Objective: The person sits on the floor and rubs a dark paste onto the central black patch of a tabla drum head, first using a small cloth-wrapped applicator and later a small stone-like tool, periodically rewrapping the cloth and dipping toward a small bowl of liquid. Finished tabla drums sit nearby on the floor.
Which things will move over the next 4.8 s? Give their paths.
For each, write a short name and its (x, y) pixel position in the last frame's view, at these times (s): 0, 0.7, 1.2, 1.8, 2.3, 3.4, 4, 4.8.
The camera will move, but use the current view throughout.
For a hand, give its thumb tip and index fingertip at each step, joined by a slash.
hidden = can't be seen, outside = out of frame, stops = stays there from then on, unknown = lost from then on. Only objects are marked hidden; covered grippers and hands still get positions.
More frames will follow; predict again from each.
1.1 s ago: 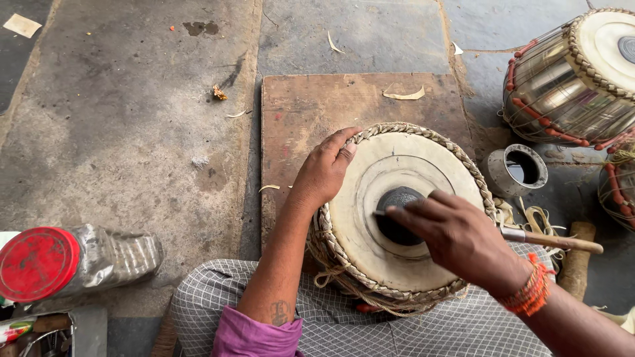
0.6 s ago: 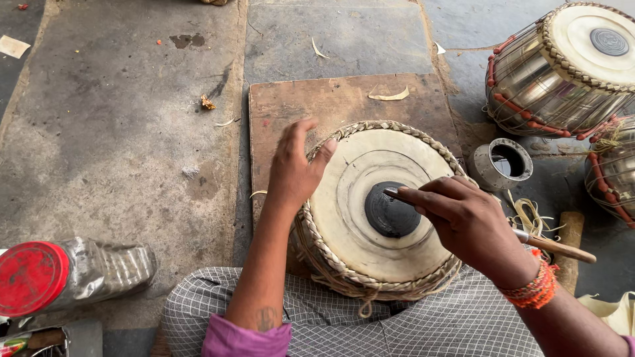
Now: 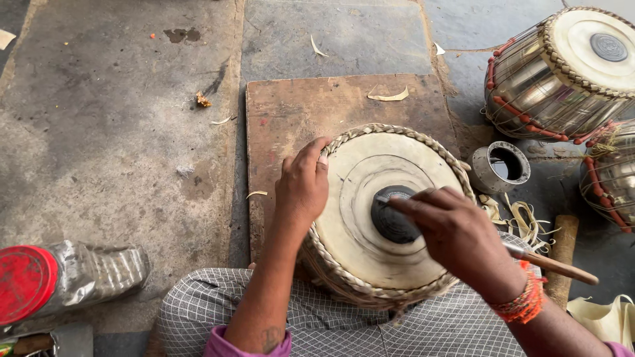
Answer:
tabla drum with braided rim and black patch: (389, 211) (386, 213) (370, 212) (373, 212) (383, 216) stops
small dark rubbing tool: (383, 200) (389, 184) (383, 204) (396, 184) (383, 174) (387, 187) (378, 183) (384, 188)
left hand: (326, 158)/(326, 138) (335, 152)/(338, 131) (315, 162)/(309, 139) (324, 152)/(325, 129) (337, 152)/(338, 133) (337, 152)/(324, 133) (338, 151)/(337, 130) (335, 150)/(322, 129)
right hand: (411, 220)/(391, 201) (414, 204)/(393, 187) (413, 221)/(394, 204) (420, 207)/(405, 188) (408, 194)/(390, 175) (412, 202)/(397, 186) (402, 200)/(384, 186) (409, 202)/(392, 186)

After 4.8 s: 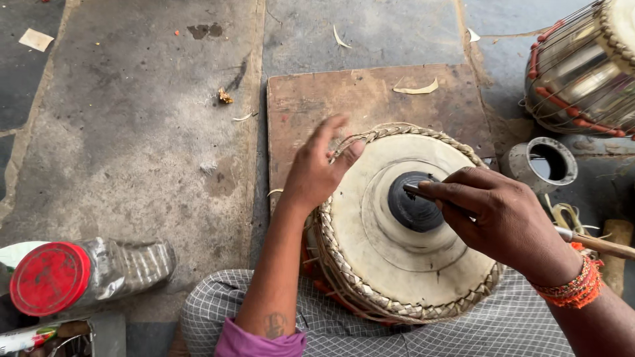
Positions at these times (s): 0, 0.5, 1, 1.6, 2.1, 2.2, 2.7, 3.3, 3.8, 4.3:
small dark rubbing tool: (412, 189) (400, 195) (392, 218) (408, 165) (403, 169) (391, 185) (399, 178) (390, 181) (394, 186) (386, 187)
left hand: (358, 148)/(345, 125) (364, 154)/(367, 134) (360, 151)/(363, 133) (364, 152)/(361, 128) (359, 153)/(362, 135) (356, 154)/(358, 137) (366, 151)/(355, 129) (353, 148)/(350, 141) (358, 148)/(343, 135) (362, 151)/(362, 132)
right hand: (439, 205)/(420, 187) (429, 215)/(411, 190) (420, 236)/(402, 209) (430, 185)/(415, 169) (418, 188)/(403, 175) (414, 201)/(399, 183) (423, 194)/(408, 178) (415, 203)/(390, 184) (424, 204)/(404, 186) (410, 216)/(388, 194)

